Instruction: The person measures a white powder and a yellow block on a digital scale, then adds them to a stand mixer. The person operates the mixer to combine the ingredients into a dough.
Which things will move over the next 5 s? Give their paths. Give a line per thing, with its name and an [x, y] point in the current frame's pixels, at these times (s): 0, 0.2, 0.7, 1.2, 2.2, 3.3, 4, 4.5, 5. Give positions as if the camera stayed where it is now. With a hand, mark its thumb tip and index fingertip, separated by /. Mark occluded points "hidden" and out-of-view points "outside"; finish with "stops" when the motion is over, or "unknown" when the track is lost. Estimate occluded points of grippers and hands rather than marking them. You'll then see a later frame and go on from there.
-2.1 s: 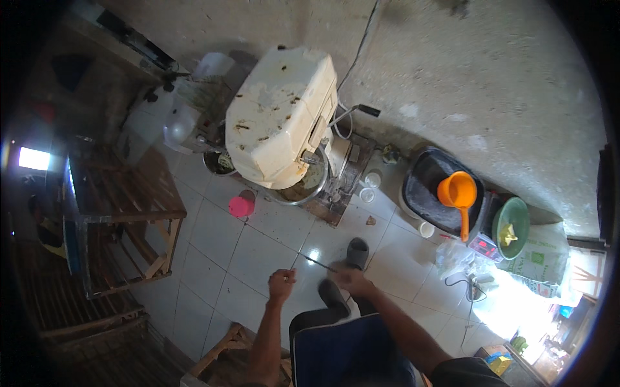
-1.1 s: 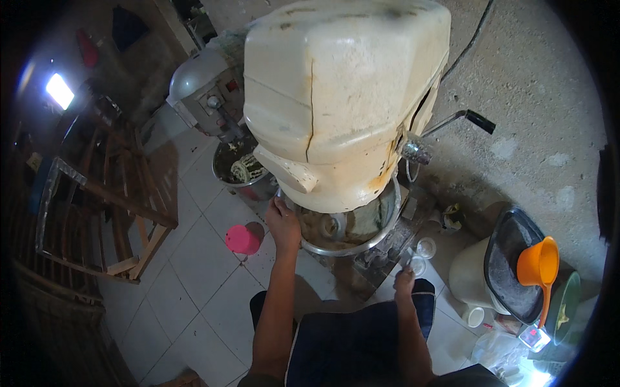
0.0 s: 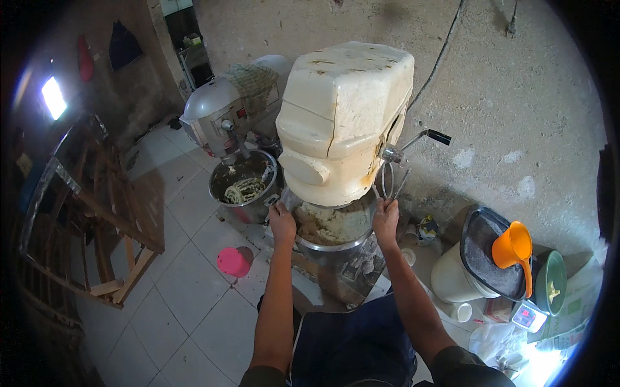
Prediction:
metal rod with black handle: [399, 188] [398, 186] [398, 185] [400, 187] [435, 179] [390, 186] [388, 157] [386, 141] [398, 140]
large steel mixing bowl with dough: [329, 217] [328, 218] [328, 218] [329, 215] [327, 217] [324, 219] [343, 215] stops
left hand: [279, 202]/[282, 207] [279, 202]/[281, 206] [279, 202]/[281, 207] [279, 202]/[281, 206] [277, 202]/[279, 207] [278, 202]/[276, 205] [356, 118]/[352, 83] [359, 125]/[355, 88] [357, 127]/[355, 90]
right hand: [381, 197]/[385, 206] [379, 200]/[385, 206] [378, 199]/[386, 205] [392, 204]/[387, 214] [429, 187]/[416, 185] [377, 242]/[387, 233] [399, 128]/[403, 157] [418, 113]/[418, 119] [399, 146]/[415, 138]

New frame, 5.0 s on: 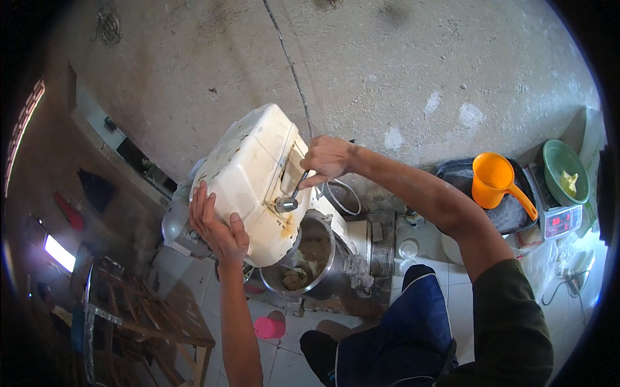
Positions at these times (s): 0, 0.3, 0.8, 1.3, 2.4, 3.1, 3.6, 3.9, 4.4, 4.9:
metal rod with black handle: [302, 180] [309, 198] [308, 196] [309, 193] [323, 190] stops
left hand: [235, 213]/[216, 195] [234, 212]/[214, 194] [233, 212]/[214, 196] [204, 243]/[193, 235] [271, 268]/[263, 258] [264, 264]/[262, 258] stops
right hand: [304, 185]/[318, 167] [307, 204]/[321, 198] [310, 197]/[307, 189] [314, 193]/[308, 184] [312, 206]/[314, 185] [322, 195]/[315, 183] [324, 194]/[312, 182] stops

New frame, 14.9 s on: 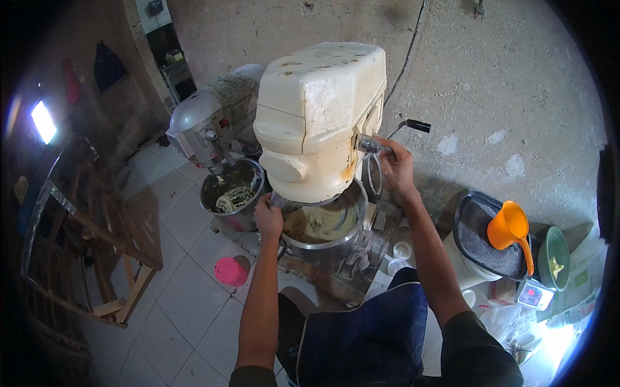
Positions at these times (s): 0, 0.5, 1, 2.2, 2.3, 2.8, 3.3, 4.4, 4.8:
metal rod with black handle: [386, 150] [385, 149] [386, 149] [384, 150] [386, 148] [402, 153] [415, 157] hidden hidden
left hand: [273, 207]/[268, 194] [272, 207]/[268, 194] [273, 207]/[268, 194] [271, 207]/[266, 194] [273, 207]/[268, 194] [274, 207]/[268, 194] [270, 197]/[268, 199] [273, 190]/[275, 195] [272, 190]/[273, 198]
right hand: [387, 156]/[378, 139] [387, 157]/[377, 140] [387, 156]/[378, 138] [386, 157]/[376, 138] [386, 156]/[378, 138] [387, 156]/[379, 139] [406, 159]/[405, 174] [365, 219]/[369, 212] [366, 220]/[369, 213]

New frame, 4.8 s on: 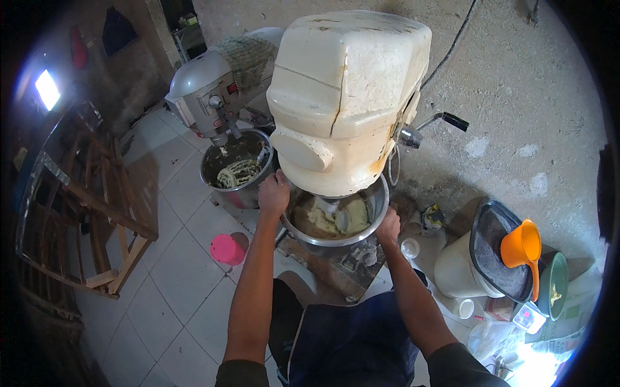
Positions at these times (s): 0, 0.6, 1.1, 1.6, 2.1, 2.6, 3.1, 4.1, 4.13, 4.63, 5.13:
metal rod with black handle: hidden hidden hidden [384, 210] [381, 203] [382, 211] [385, 204] [390, 190] [393, 193] [385, 218] [391, 163]
large steel mixing bowl with dough: [334, 206] [332, 208] [331, 211] [326, 214] [325, 212] [327, 214] [332, 213] [331, 211] [330, 210] [330, 203] [322, 211]
left hand: [279, 171]/[280, 180] [278, 171]/[279, 179] [286, 176]/[280, 174] [262, 189]/[259, 179] [255, 197]/[252, 188] [262, 195]/[258, 186] [279, 174]/[275, 175] [274, 174]/[271, 179] [275, 178]/[270, 181] [292, 208]/[274, 197] [287, 164]/[287, 151]
right hand: [378, 213]/[382, 206] [377, 213]/[380, 208] [377, 214]/[380, 208] [381, 206]/[381, 212] [378, 209]/[379, 214] [377, 209]/[379, 213] [375, 212]/[379, 206] [377, 192]/[387, 191] [374, 198]/[388, 196] [359, 220]/[379, 213] [375, 165]/[384, 176]

